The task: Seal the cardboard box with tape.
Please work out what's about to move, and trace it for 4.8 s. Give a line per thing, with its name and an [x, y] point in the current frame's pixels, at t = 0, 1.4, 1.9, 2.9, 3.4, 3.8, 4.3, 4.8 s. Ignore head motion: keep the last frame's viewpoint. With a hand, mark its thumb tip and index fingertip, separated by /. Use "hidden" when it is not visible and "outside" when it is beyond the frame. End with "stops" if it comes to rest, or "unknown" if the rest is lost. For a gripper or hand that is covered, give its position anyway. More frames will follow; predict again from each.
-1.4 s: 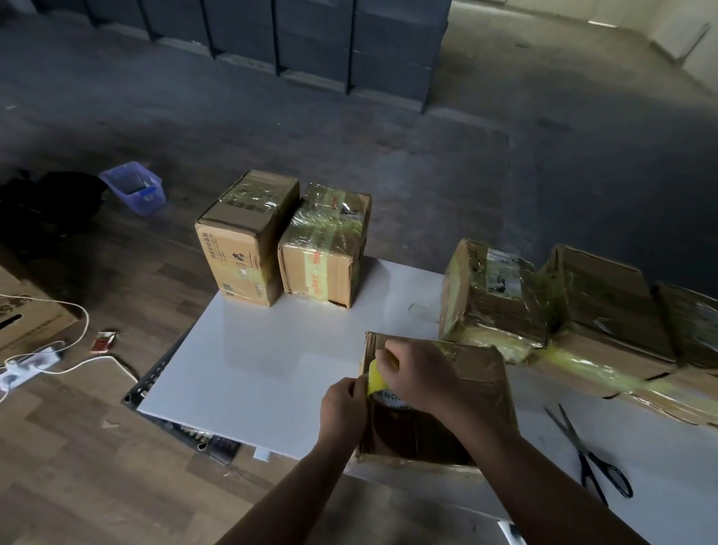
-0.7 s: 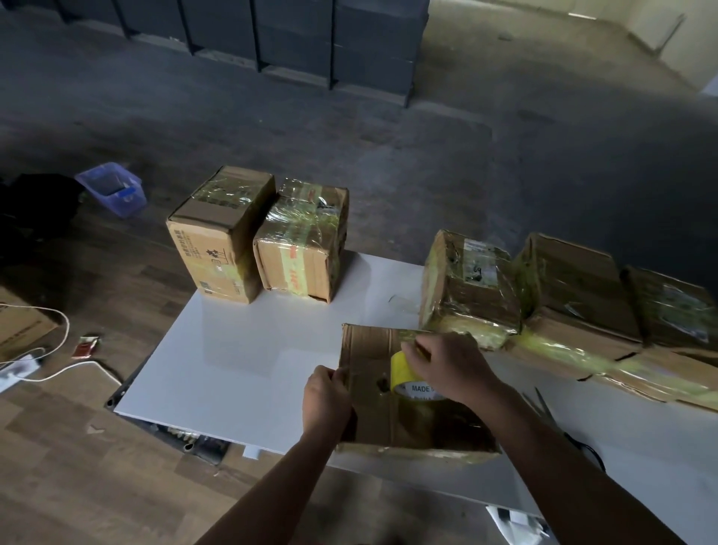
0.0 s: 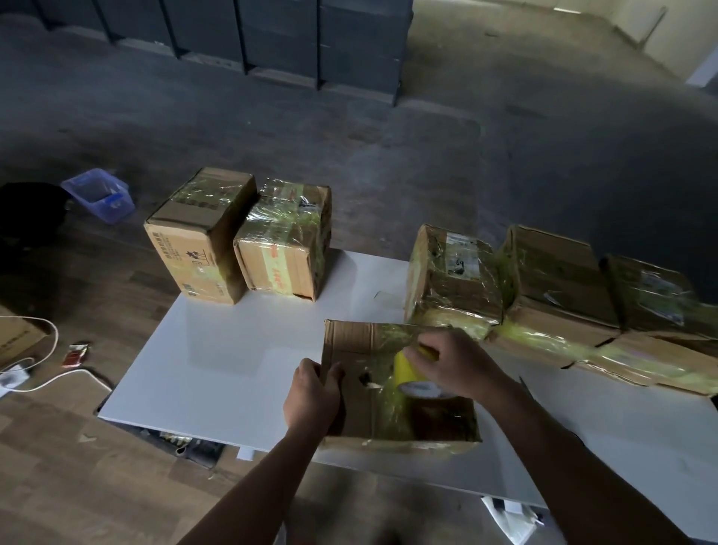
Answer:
cardboard box: [397, 385] [397, 385] [403, 386] [396, 386] [413, 355] [389, 362] [376, 357] [364, 356]
yellow tape roll: [418, 373] [459, 376] [503, 386] [488, 396] [469, 318] [409, 313] [418, 322] [387, 312]
left hand: [336, 362]/[321, 374] [440, 419]/[416, 359] [447, 423]/[420, 361] [462, 422]/[480, 401] [433, 397]/[433, 349] [376, 390]/[373, 340] [381, 395]/[379, 316] [368, 385]/[358, 305]
right hand: [405, 349]/[431, 365] [459, 346]/[464, 366] [479, 357]/[501, 375] [470, 368]/[483, 385] [480, 279]/[476, 306] [406, 270]/[421, 305] [407, 274]/[425, 304] [400, 284]/[402, 302]

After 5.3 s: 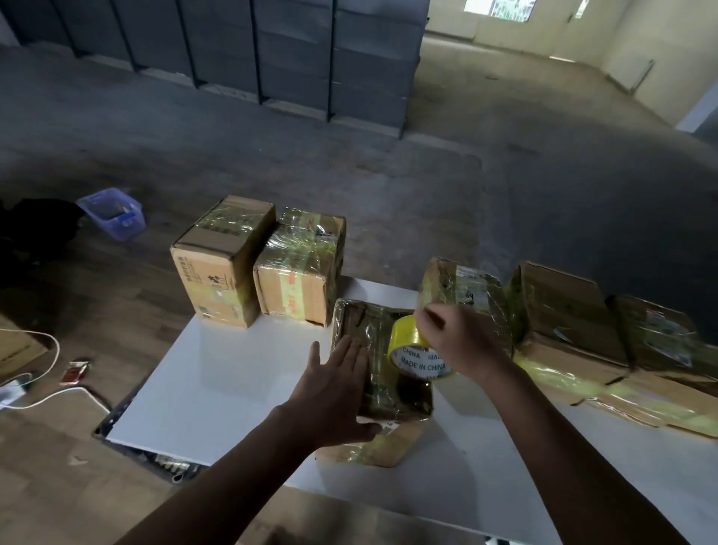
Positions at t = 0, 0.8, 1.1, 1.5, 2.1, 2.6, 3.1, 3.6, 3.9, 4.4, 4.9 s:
cardboard box: [375, 384] [379, 381] [379, 379] [380, 380] [377, 378] [377, 378] [410, 402] [391, 405] [392, 402] [399, 403] [401, 405]
yellow tape roll: [418, 347] [444, 353] [435, 346] [479, 374] [454, 393] [449, 383] [412, 375] [362, 377] [416, 391] [422, 392] [446, 400]
left hand: [381, 424]/[368, 344] [408, 422]/[393, 339] [426, 428]/[413, 347] [425, 431]/[425, 352] [434, 421]/[444, 354] [427, 408]/[426, 367] [386, 446]/[374, 391] [340, 453]/[344, 378] [334, 454]/[332, 386] [375, 449]/[373, 370] [375, 450]/[380, 371]
right hand: [415, 310]/[433, 337] [428, 310]/[446, 337] [444, 315]/[449, 341] [474, 340]/[486, 368] [455, 365]/[466, 389] [458, 360]/[469, 386] [412, 347]/[418, 369] [361, 350]/[373, 371] [399, 356]/[421, 380] [414, 361]/[429, 384] [437, 364]/[460, 388]

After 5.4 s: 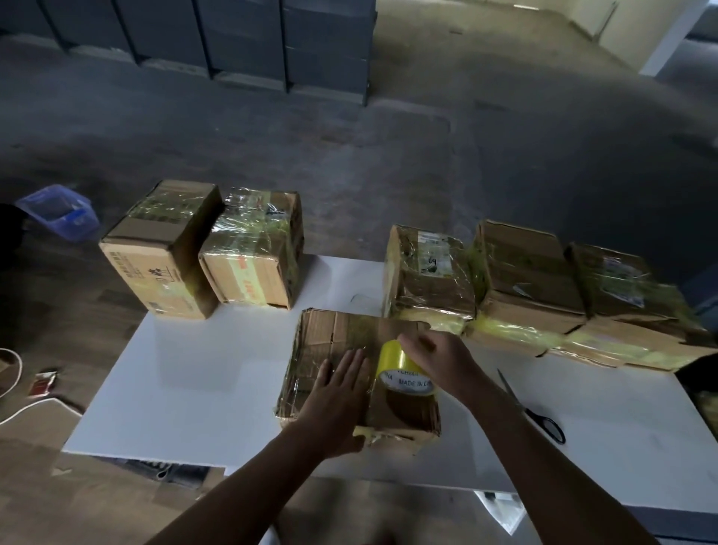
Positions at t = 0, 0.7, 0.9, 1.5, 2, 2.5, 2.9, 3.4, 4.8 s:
cardboard box: [359, 378] [362, 378] [361, 378] [363, 377] [363, 378] [366, 378] [365, 376] [363, 366] [303, 360]
yellow tape roll: [405, 369] [436, 370] [448, 371] [472, 397] [456, 399] [453, 399] [454, 402] [440, 339] [303, 310]
left hand: [368, 433]/[369, 353] [395, 436]/[395, 357] [394, 434]/[393, 357] [394, 432]/[403, 361] [427, 433]/[423, 366] [433, 427]/[442, 364] [433, 437]/[457, 380] [398, 408]/[390, 352] [281, 384]/[283, 306]
right hand: [400, 338]/[420, 363] [434, 340]/[432, 355] [436, 343]/[462, 367] [452, 366]/[463, 371] [435, 368]/[452, 389] [439, 371]/[451, 389] [444, 372]/[451, 387] [451, 307]/[450, 334] [305, 276]/[320, 301]

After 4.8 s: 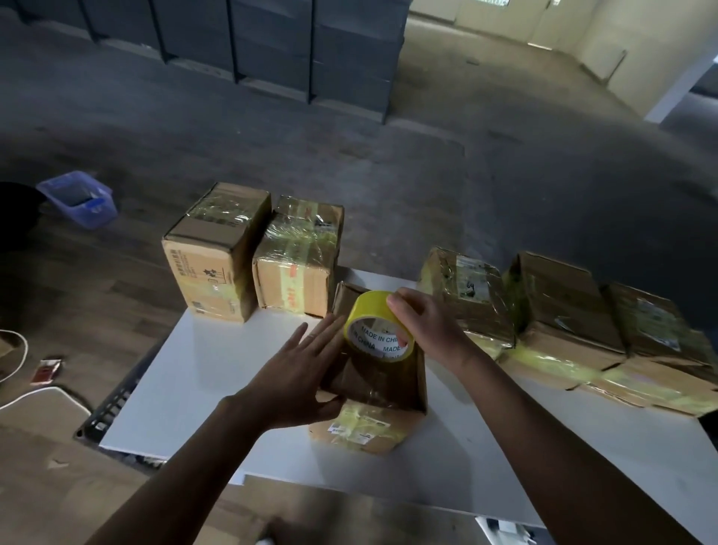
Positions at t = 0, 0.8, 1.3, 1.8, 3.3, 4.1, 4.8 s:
cardboard box: [370, 376] [379, 370] [380, 373] [379, 370] [378, 376] [422, 400] [410, 407]
yellow tape roll: [379, 327] [421, 337] [449, 348] [447, 344] [457, 390] [443, 368] [373, 381]
left hand: [346, 399]/[353, 320] [409, 388]/[388, 321] [406, 393]/[375, 334] [443, 399]/[417, 332] [431, 394]/[440, 360] [396, 373]/[392, 368] [354, 421]/[353, 381]
right hand: [386, 295]/[394, 319] [414, 296]/[434, 326] [438, 305]/[453, 332] [462, 306]/[460, 338] [465, 354]/[463, 383] [446, 320]/[453, 352] [382, 340]/[384, 369]

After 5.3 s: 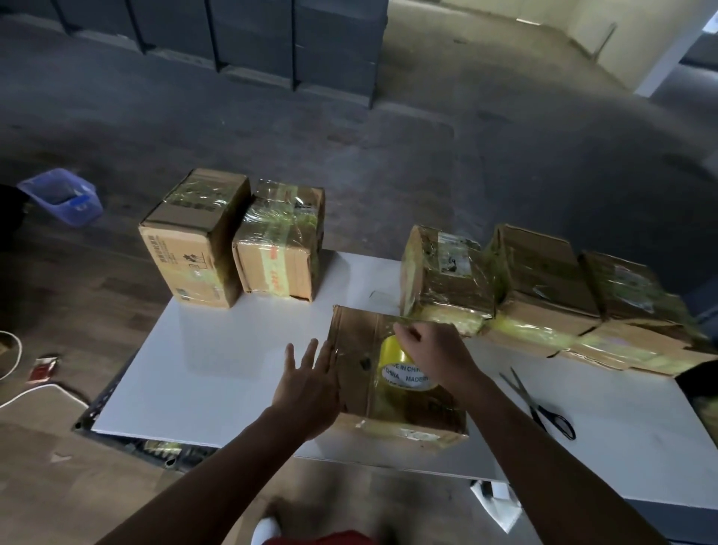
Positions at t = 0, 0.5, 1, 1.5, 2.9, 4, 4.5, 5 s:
cardboard box: [395, 376] [394, 378] [392, 376] [389, 378] [389, 373] [385, 371] [379, 370] [369, 362]
yellow tape roll: [406, 364] [403, 363] [447, 369] [458, 374] [499, 385] [486, 401] [476, 399] [457, 414]
left hand: [346, 387]/[340, 351] [390, 407]/[367, 350] [404, 411]/[385, 350] [411, 428]/[389, 353] [449, 436]/[453, 362] [444, 429]/[473, 382] [434, 436]/[465, 386] [424, 441]/[442, 395]
right hand: [396, 326]/[415, 352] [408, 332]/[420, 358] [426, 334]/[451, 354] [447, 345]/[470, 366] [479, 353]/[512, 375] [479, 373]/[489, 401] [475, 371]/[480, 398] [463, 390]/[458, 403]

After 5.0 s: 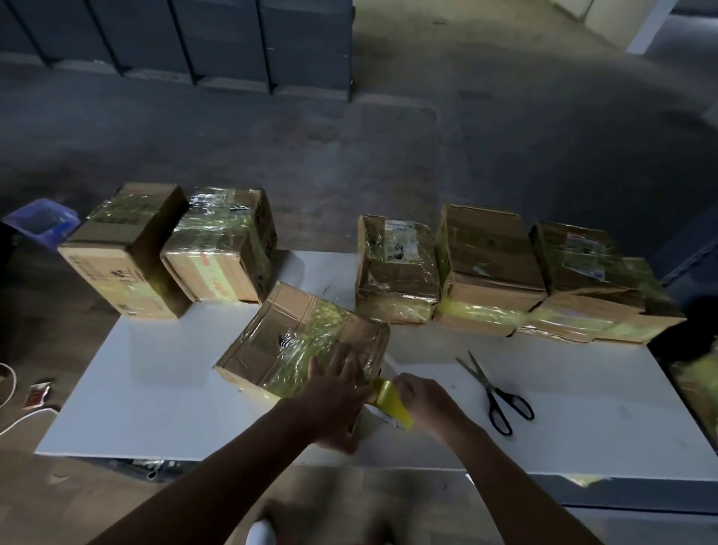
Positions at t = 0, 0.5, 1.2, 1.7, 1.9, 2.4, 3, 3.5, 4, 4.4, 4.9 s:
cardboard box: [305, 360] [294, 354] [296, 358] [296, 358] [296, 358] [296, 358] [269, 352] stops
yellow tape roll: [389, 405] [371, 424] [367, 417] [367, 417] [367, 417] [371, 425] [300, 445] stops
black-handled scissors: [492, 391] [492, 391] [502, 390] [503, 392] [468, 396] [383, 382] [327, 412] [353, 421] [338, 414] [321, 415] [319, 412]
left hand: [352, 436]/[375, 386] [341, 426]/[350, 399] [474, 416]/[476, 403] [451, 415]/[452, 405] [423, 408]/[428, 401] [357, 437]/[359, 433] [272, 431]/[270, 432] [289, 429]/[273, 424] [291, 434]/[275, 426] [288, 435]/[275, 432] [290, 439]/[280, 433]
right hand: [397, 379]/[396, 393] [385, 377]/[388, 396] [503, 412]/[517, 397] [493, 409]/[507, 404] [463, 417]/[472, 412] [388, 406]/[387, 387] [353, 414]/[340, 400] [370, 424]/[362, 411] [354, 412]/[346, 404] [340, 414]/[333, 405] [337, 410]/[332, 403]

